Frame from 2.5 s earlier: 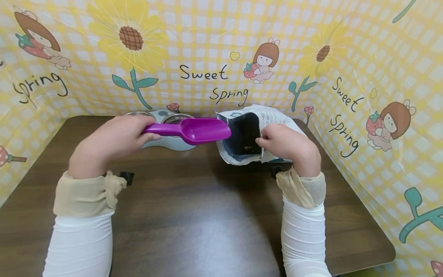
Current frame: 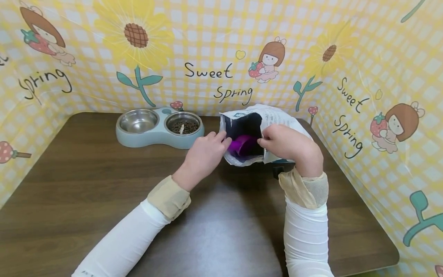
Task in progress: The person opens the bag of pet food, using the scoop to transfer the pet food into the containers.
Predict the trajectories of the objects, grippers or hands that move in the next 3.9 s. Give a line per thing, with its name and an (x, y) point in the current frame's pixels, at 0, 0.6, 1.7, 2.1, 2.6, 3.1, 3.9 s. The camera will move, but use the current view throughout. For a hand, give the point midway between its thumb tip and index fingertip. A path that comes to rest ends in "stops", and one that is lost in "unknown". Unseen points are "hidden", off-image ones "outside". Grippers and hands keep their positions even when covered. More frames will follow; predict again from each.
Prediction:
purple plastic scoop: (239, 145) (239, 144) (237, 144) (236, 141) (233, 136) (230, 135) (213, 130)
left hand: (216, 141) (214, 145) (208, 147) (206, 147) (198, 143) (193, 141) (172, 139)

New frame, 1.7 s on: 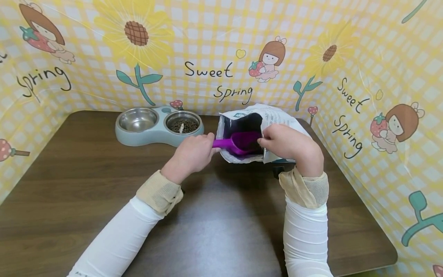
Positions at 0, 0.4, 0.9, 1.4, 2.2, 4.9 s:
purple plastic scoop: (237, 143) (236, 141) (233, 136) (230, 134) (213, 129) hidden
left hand: (208, 147) (205, 146) (197, 142) (193, 140) (172, 138) unknown

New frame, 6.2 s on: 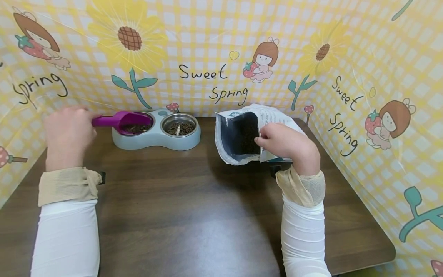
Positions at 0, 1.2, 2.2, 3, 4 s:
purple plastic scoop: (126, 122) (119, 116) (127, 112) (152, 115) (206, 134)
left hand: (90, 121) (81, 111) (85, 116) (114, 122) (169, 134)

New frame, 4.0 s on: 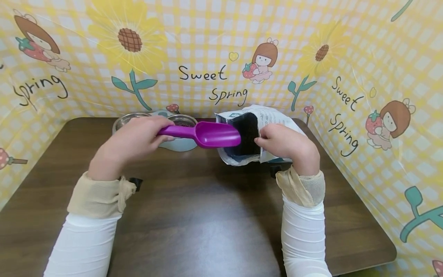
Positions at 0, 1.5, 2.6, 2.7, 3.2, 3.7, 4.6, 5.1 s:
purple plastic scoop: (206, 135) (231, 128) (235, 143) (234, 143) (233, 143) (231, 141) stops
left hand: (169, 135) (212, 133) (210, 143) (209, 144) (204, 147) (200, 148) (194, 150) (193, 149)

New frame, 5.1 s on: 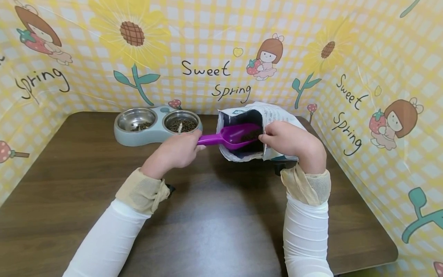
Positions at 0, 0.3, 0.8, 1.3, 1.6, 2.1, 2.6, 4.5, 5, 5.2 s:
purple plastic scoop: (231, 137) (228, 135) (220, 132) (210, 132) (198, 129) (182, 125) (162, 119) (119, 119) stops
left hand: (195, 146) (191, 144) (181, 143) (169, 141) (159, 138) (145, 135) (124, 132) (82, 128) (81, 124) (81, 122)

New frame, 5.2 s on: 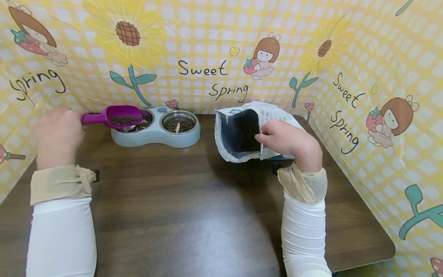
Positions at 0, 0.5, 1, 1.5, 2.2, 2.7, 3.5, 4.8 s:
purple plastic scoop: (116, 117) (118, 116) (118, 112) (117, 110) (121, 105) (131, 107) (179, 127) (231, 131)
left hand: (78, 123) (83, 115) (84, 107) (78, 103) (75, 109) (88, 113) (135, 132) (198, 134)

